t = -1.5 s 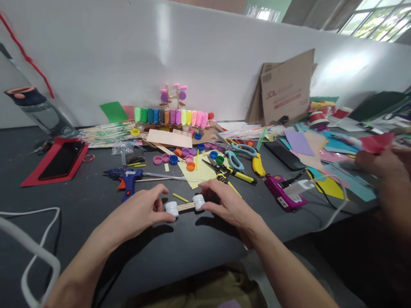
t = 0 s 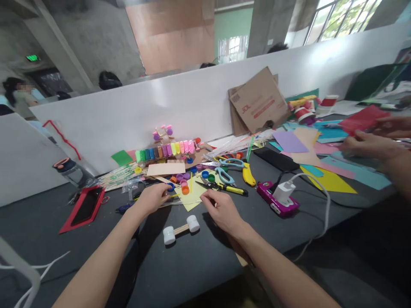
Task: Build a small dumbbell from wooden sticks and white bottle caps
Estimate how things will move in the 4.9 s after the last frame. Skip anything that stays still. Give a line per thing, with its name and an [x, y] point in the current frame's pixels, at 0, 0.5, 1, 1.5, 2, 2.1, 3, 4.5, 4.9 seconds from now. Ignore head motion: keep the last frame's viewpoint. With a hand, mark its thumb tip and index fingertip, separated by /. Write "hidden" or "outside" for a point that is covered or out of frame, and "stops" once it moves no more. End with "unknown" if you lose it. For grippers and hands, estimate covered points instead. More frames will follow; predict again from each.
short yellow-green stick: [173, 197] [141, 198] stops
left hand: [172, 195]/[171, 188] [114, 247]/[110, 261] [129, 245]/[129, 236] [165, 243]/[163, 220] [169, 237]/[167, 232] [170, 236]/[167, 230] [103, 219]/[105, 216] [109, 220]/[114, 218] [113, 220]/[118, 218]
right hand: [199, 196]/[202, 202] [198, 197]/[198, 191] [190, 219]/[190, 211] [191, 237]/[186, 219] [188, 229]/[188, 219] [188, 227]/[188, 216] [198, 201]/[200, 199] [218, 223]/[221, 220] [215, 226]/[219, 222]

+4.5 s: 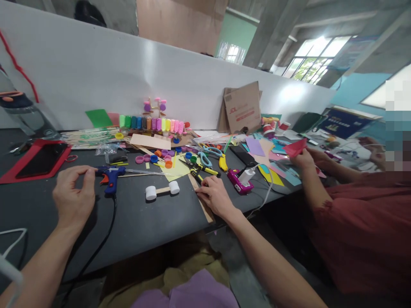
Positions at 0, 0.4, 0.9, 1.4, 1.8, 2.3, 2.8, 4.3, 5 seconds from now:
blue hot glue gun: [112, 175] [112, 175] [112, 175] [112, 175] [112, 175] [112, 175] [112, 174] [126, 163] [103, 164]
left hand: [92, 170]/[95, 171] [97, 171]/[100, 172] [131, 181]/[135, 181] [151, 194]/[153, 187] [151, 184]/[149, 173] [126, 167]/[131, 163] [116, 167]/[107, 177] [125, 166]/[122, 169] [107, 167]/[101, 177]
right hand: [196, 192]/[198, 190] [193, 193]/[197, 191] [220, 190]/[218, 197] [175, 192]/[174, 183] [175, 179]/[175, 170] [174, 171]/[176, 173] [178, 164]/[180, 170] [181, 159]/[178, 160] [183, 157]/[181, 162]

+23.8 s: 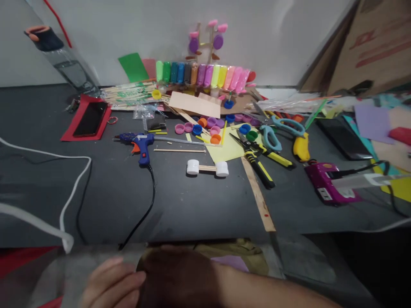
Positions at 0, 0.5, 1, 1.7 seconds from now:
dumbbell of wooden sticks and white caps: [207, 169] [207, 169] [207, 169] [199, 166]

